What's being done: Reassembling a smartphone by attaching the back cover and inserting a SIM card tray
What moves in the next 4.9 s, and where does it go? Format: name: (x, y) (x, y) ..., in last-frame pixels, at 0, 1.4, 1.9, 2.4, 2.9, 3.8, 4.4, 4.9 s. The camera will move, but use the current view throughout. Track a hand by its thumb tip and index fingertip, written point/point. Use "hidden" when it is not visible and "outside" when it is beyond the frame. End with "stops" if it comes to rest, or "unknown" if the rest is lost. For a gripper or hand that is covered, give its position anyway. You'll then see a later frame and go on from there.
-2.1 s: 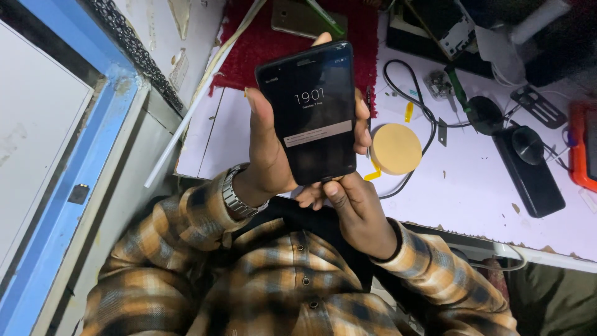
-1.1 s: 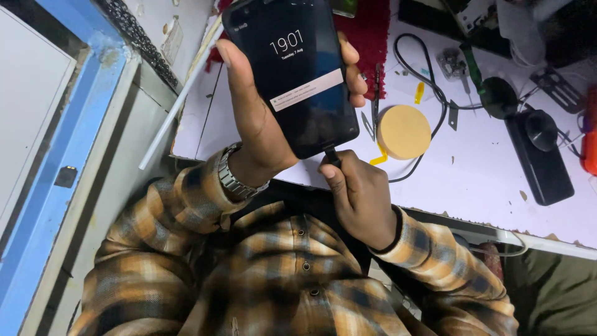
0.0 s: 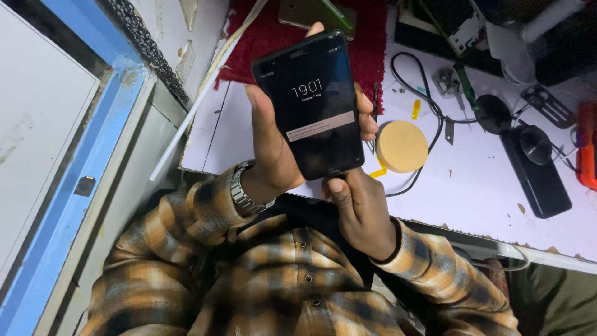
black smartphone: (312, 106) (318, 119) (316, 115) (282, 79) (333, 111) (284, 148) (274, 114) (274, 114)
SIM tray with green card: hidden hidden hidden (324, 155) (322, 154) (319, 154) (321, 152) (328, 131)
black charging cable: (338, 177) (340, 181) (338, 182) (348, 175) (390, 233) stops
left hand: (248, 92)/(319, 28) (252, 102)/(365, 112) (249, 104)/(323, 42) (187, 75)/(318, 66) (249, 67)/(295, 67) (292, 134)/(258, 106) (318, 157)/(307, 151) (317, 131)/(318, 141)
right hand: (339, 183)/(330, 193) (342, 183)/(327, 192) (339, 189)/(325, 202) (359, 168)/(348, 169) (366, 156)/(364, 131) (327, 163)/(328, 150) (322, 159)/(326, 148) (326, 136)/(338, 127)

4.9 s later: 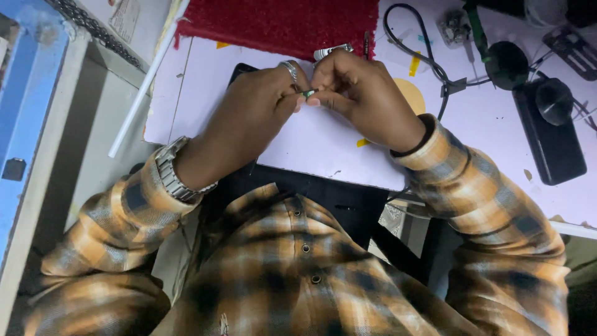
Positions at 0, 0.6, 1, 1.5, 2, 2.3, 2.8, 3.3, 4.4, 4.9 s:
black smartphone: (240, 77) (240, 77) (240, 77) (240, 77) (240, 77) (240, 77) (241, 128) (241, 139) (254, 55) (273, 55)
left hand: (295, 94)/(298, 106) (301, 98)/(301, 102) (300, 102)/(296, 108) (295, 102)/(301, 113) (290, 103)/(294, 111) (287, 104)/(301, 105) (244, 102)/(277, 85) (216, 124)/(248, 94) (263, 78)/(259, 81) (272, 81)/(274, 78)
right hand: (307, 100)/(320, 89) (314, 98)/(331, 74) (314, 101)/(331, 73) (314, 106)/(328, 86) (305, 112)/(311, 94) (308, 113)/(315, 94) (314, 102)/(322, 86) (316, 100)/(322, 85) (317, 95)/(327, 79) (312, 104)/(322, 91)

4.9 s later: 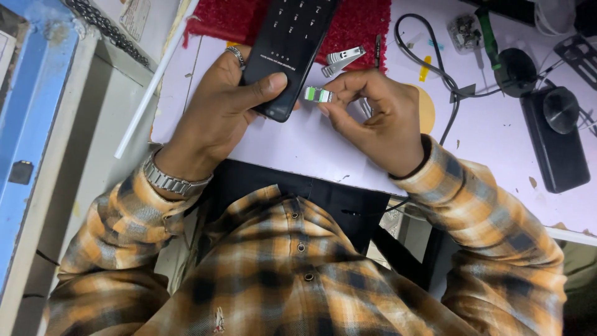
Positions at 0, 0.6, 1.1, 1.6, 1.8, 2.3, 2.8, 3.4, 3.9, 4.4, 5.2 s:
black smartphone: (287, 51) (282, 51) (281, 48) (279, 51) (278, 52) (287, 50) (253, 24) (253, 32) (260, 35) (266, 34) (288, 58)
SIM tray with green card: (318, 95) (314, 100) (313, 101) (314, 101) (316, 100) (317, 101) (298, 75) (300, 78) (300, 80) (301, 83) (314, 106)
left hand: (283, 79)/(283, 75) (290, 75)/(283, 73) (284, 75)/(271, 60) (288, 80)/(263, 61) (288, 80)/(265, 60) (293, 84)/(271, 65) (265, 60)/(248, 44) (268, 62)/(239, 45) (272, 63)/(254, 50) (279, 65)/(258, 53) (298, 85)/(270, 67)
right hand: (322, 103)/(333, 90) (315, 109)/(326, 97) (314, 108)/(325, 97) (314, 110)/(325, 97) (314, 109)/(327, 95) (314, 111)/(324, 96) (304, 132)/(312, 77) (305, 134)/(312, 83) (307, 133)/(313, 82) (308, 134)/(310, 90) (320, 102)/(317, 103)

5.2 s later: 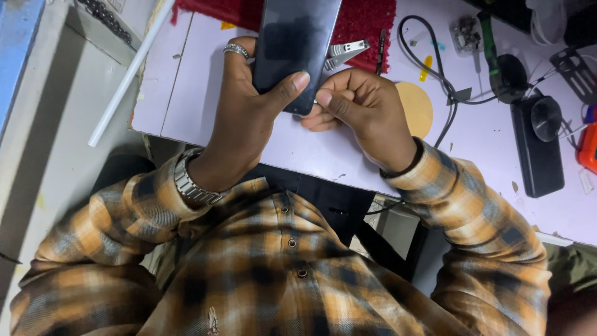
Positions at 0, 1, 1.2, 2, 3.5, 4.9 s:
black smartphone: (295, 47) (283, 69) (276, 65) (285, 52) (274, 38) (288, 38)
SIM tray with green card: (316, 100) (316, 102) (314, 99) (318, 93) (321, 90) (330, 87)
left hand: (303, 77)/(272, 55) (295, 75)/(270, 45) (288, 72)/(262, 45) (282, 68)/(257, 35) (313, 86)/(317, 100) (306, 80)/(250, 4)
right hand: (323, 96)/(319, 97) (323, 99)/(320, 103) (326, 95)/(324, 102) (332, 92)/(327, 97) (333, 93)/(342, 86) (333, 97)/(341, 84)

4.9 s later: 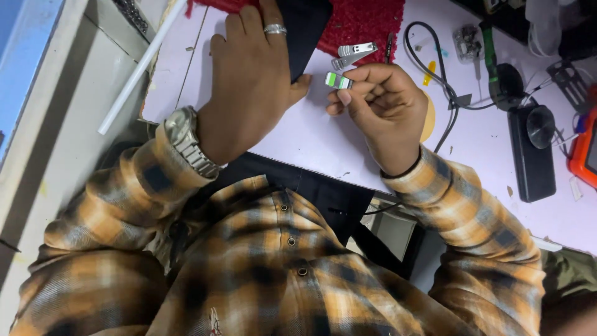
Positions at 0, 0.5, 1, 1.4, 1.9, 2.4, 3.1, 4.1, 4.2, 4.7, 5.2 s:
black smartphone: (298, 33) (292, 36) (297, 42) (298, 40) (300, 42) (300, 43) (285, 32) (300, 39) (303, 39) (312, 45) (318, 50)
SIM tray with green card: (339, 81) (334, 89) (322, 98) (319, 99) (319, 100) (318, 102) (315, 83) (325, 96) (325, 98) (327, 105) (328, 111)
left hand: (312, 76)/outside (312, 52)/(285, 28) (319, 63)/(284, 30) (318, 65)/(281, 33) (321, 71)/(275, 27) (323, 72)/(262, 16) (319, 56)/(267, 16) (331, 73)/(273, 10) (331, 75)/(270, 12) (336, 84)/(279, 19) (341, 84)/(287, 22)
right hand: (341, 91)/(350, 78) (335, 101)/(345, 87) (325, 108)/(333, 95) (323, 110)/(329, 93) (318, 110)/(327, 98) (318, 111)/(327, 98) (317, 119)/(330, 83) (328, 100)/(322, 121) (329, 102)/(322, 125) (330, 107)/(323, 131) (333, 111)/(320, 132)

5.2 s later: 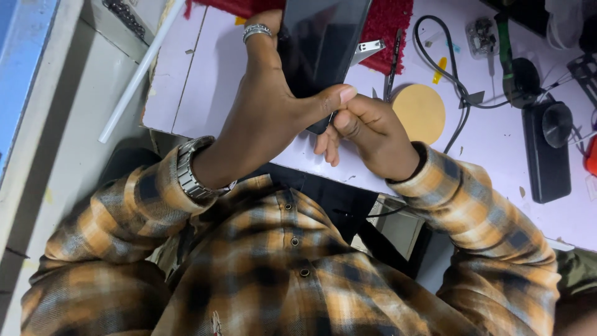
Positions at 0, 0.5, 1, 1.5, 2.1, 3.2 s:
black smartphone: (321, 54) (322, 52) (341, 69) (396, 109) (343, 163) (374, 177)
left hand: (346, 89)/(288, 24) (350, 83)/(303, 29) (348, 110)/(335, 63) (360, 215)/(345, 113) (373, 191)/(413, 227) (340, 155)/(380, 117)
right hand: (337, 117)/(324, 137) (342, 111)/(328, 135) (338, 151)/(319, 169) (398, 155)/(418, 163) (373, 293)/(330, 204) (426, 183)/(327, 171)

